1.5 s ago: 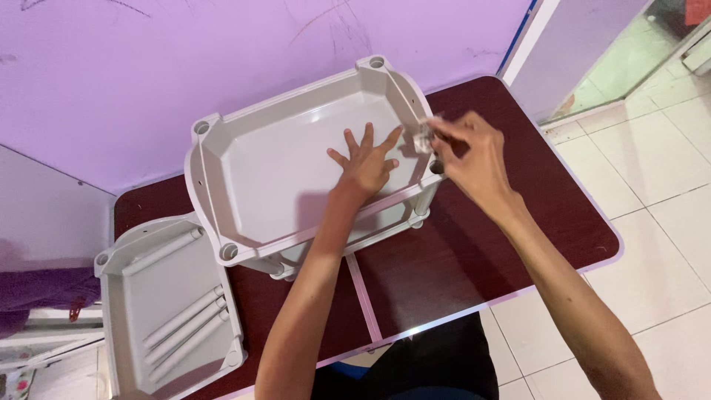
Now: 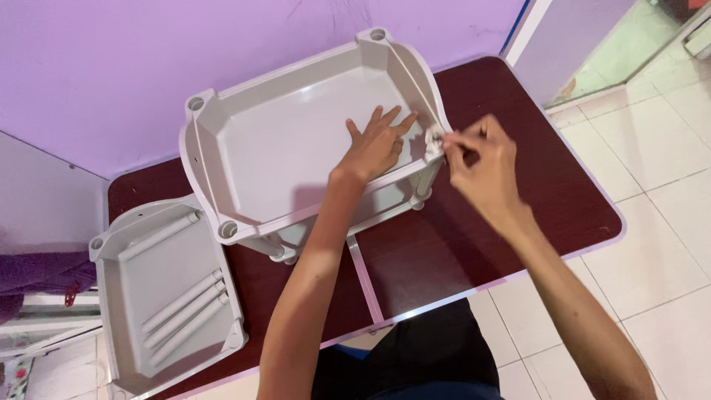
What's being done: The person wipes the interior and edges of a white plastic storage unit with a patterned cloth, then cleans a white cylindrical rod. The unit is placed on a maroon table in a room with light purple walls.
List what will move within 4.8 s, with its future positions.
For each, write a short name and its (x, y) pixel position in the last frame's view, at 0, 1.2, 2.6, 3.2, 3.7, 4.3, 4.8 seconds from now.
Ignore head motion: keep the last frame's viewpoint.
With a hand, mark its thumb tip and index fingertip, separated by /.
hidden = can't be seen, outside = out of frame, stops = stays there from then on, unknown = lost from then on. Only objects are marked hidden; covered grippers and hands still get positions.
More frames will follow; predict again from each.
small patterned cloth: (435, 140) (430, 129) (311, 199) (335, 186) (283, 211) (281, 212) (270, 218)
left hand: (393, 146)/(415, 114) (397, 146)/(417, 114) (242, 162)/(241, 145) (201, 173)/(167, 142) (198, 174)/(169, 144) (195, 178)/(163, 148) (207, 176)/(177, 142)
right hand: (449, 143)/(445, 134) (446, 126)/(440, 120) (329, 203)/(316, 199) (365, 193)/(342, 186) (310, 204)/(287, 211) (308, 203)/(299, 209) (278, 208)/(277, 218)

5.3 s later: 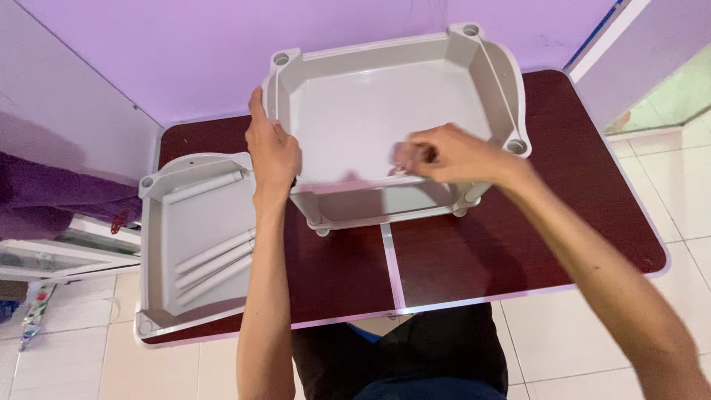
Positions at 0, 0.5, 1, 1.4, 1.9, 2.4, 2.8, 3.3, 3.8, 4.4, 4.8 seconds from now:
small patterned cloth: (404, 159) (474, 166) (486, 164) (382, 181) (312, 184) (285, 182) (293, 194) (284, 190) (283, 193) (281, 176) (304, 191)
left hand: (277, 130)/(257, 89) (278, 129)/(263, 90) (281, 130)/(265, 89) (288, 123)/(261, 95) (281, 121)/(265, 103) (277, 130)/(272, 109) (275, 130)/(270, 110) (269, 134)/(268, 113) (268, 137)/(269, 115) (272, 136)/(277, 114) (273, 135)/(275, 113)
right hand: (408, 171)/(403, 173) (487, 165)/(479, 166) (503, 161)/(480, 164) (395, 180)/(374, 176) (317, 182)/(305, 177) (294, 180)/(281, 172) (305, 193)/(290, 181) (298, 197)/(284, 188) (306, 194)/(293, 198) (285, 170)/(272, 165) (312, 195)/(299, 193)

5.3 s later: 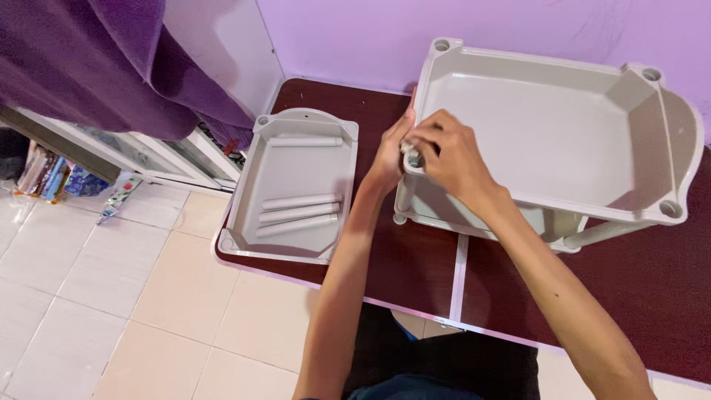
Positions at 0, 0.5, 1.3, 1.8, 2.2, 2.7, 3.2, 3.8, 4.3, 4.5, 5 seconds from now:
small patterned cloth: (411, 150) (436, 170) (410, 150) (411, 143) (412, 124) (412, 110) (413, 87) (414, 74) (419, 64) (418, 77) (409, 60)
left hand: (409, 108)/(422, 98) (411, 114)/(418, 95) (388, 120)/(425, 116) (378, 117)/(419, 108) (376, 106)/(416, 109) (377, 99)/(416, 109) (373, 93)/(418, 78) (385, 56)/(399, 63) (399, 57)/(414, 68) (390, 55)/(425, 70) (395, 66)/(417, 69)
right hand: (414, 143)/(406, 138) (444, 176)/(432, 171) (415, 150)/(407, 141) (420, 149)/(411, 142) (418, 115)/(418, 112) (422, 105)/(419, 97) (419, 85)/(416, 76) (418, 64)/(416, 59) (428, 53)/(422, 54) (419, 71)/(416, 68) (416, 58)/(407, 55)

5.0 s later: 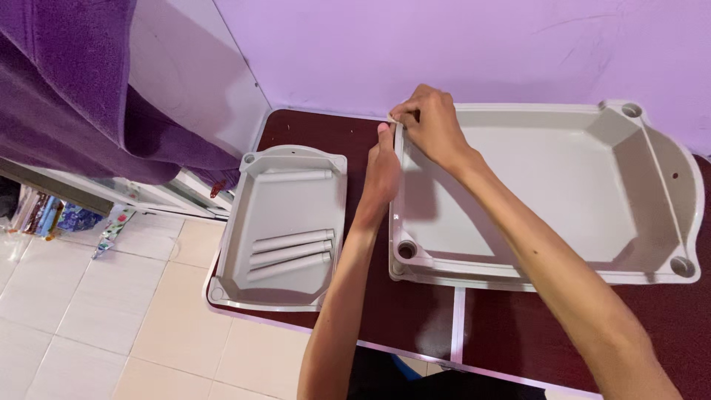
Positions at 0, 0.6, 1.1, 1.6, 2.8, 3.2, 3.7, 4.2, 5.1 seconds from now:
small patterned cloth: (397, 117) (427, 108) (413, 127) (413, 161) (406, 167) (414, 118) (422, 109) (411, 112) (420, 104)
left hand: (381, 126)/(406, 122) (394, 130)/(411, 119) (396, 132)/(408, 121) (395, 132)/(406, 121) (390, 131)/(400, 119) (397, 133)/(404, 120) (398, 135)/(409, 120) (399, 131)/(412, 122) (402, 137)/(405, 117)
right hand: (404, 114)/(394, 112) (432, 103)/(427, 96) (417, 118)/(414, 110) (414, 154)/(409, 145) (412, 166)/(406, 154) (426, 123)/(415, 111) (428, 107)/(418, 97) stops

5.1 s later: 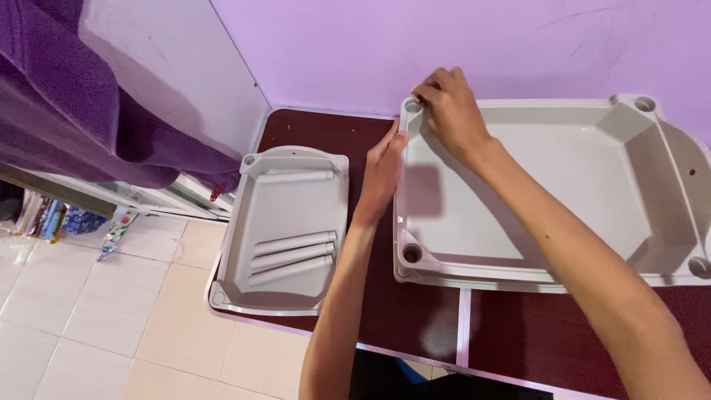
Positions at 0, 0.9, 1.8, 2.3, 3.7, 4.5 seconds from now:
small patterned cloth: (421, 98) (422, 111) (417, 118) (419, 152) (422, 156) (434, 159)
white cylindrical rod: (294, 242) (294, 242) (294, 242) (294, 242) (279, 233) (399, 174)
left hand: (402, 133)/(405, 112) (401, 132)/(399, 116) (402, 123)/(404, 112) (373, 137)/(382, 134) (287, 234)/(292, 215) (381, 165)/(405, 137)
right hand: (428, 103)/(415, 93) (424, 106)/(414, 99) (423, 115)/(415, 110) (433, 148)/(416, 138) (309, 232)/(300, 212) (457, 177)/(444, 159)

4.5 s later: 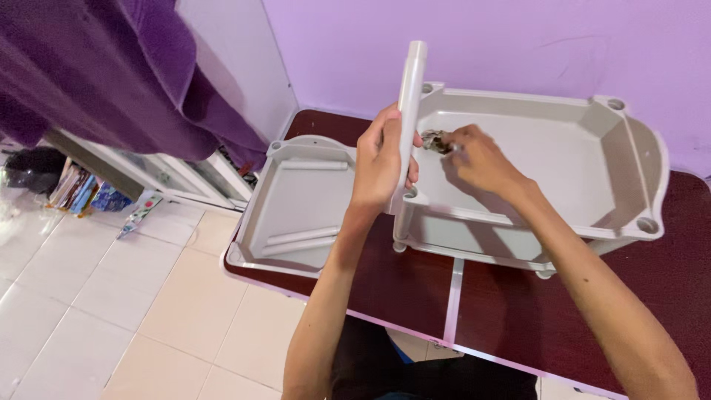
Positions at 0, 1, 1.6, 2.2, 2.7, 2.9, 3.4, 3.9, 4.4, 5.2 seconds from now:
small patterned cloth: (437, 141) (539, 93) (533, 90) (526, 97) (513, 110) (534, 94) (497, 114) (525, 103) (524, 124) (533, 111)
white cylindrical rod: (407, 124) (493, 106) (495, 107) (498, 118) (502, 111) (505, 114) (500, 113) (496, 119) (486, 138) (524, 121)
left hand: (393, 117)/(414, 102) (492, 126)/(492, 102) (488, 129)/(488, 97) (494, 136)/(497, 107) (495, 134)/(497, 100) (497, 137)/(498, 106) (495, 139)/(497, 114) (487, 137)/(492, 113) (473, 154)/(479, 137) (518, 144)/(513, 126)
right hand: (454, 154)/(445, 140) (544, 97)/(562, 70) (543, 99)/(553, 75) (523, 109)/(527, 101) (516, 114)/(515, 100) (531, 105)/(526, 90) (509, 120)/(506, 108) (531, 110)/(527, 96) (531, 119)/(532, 105) (553, 120)/(546, 105)

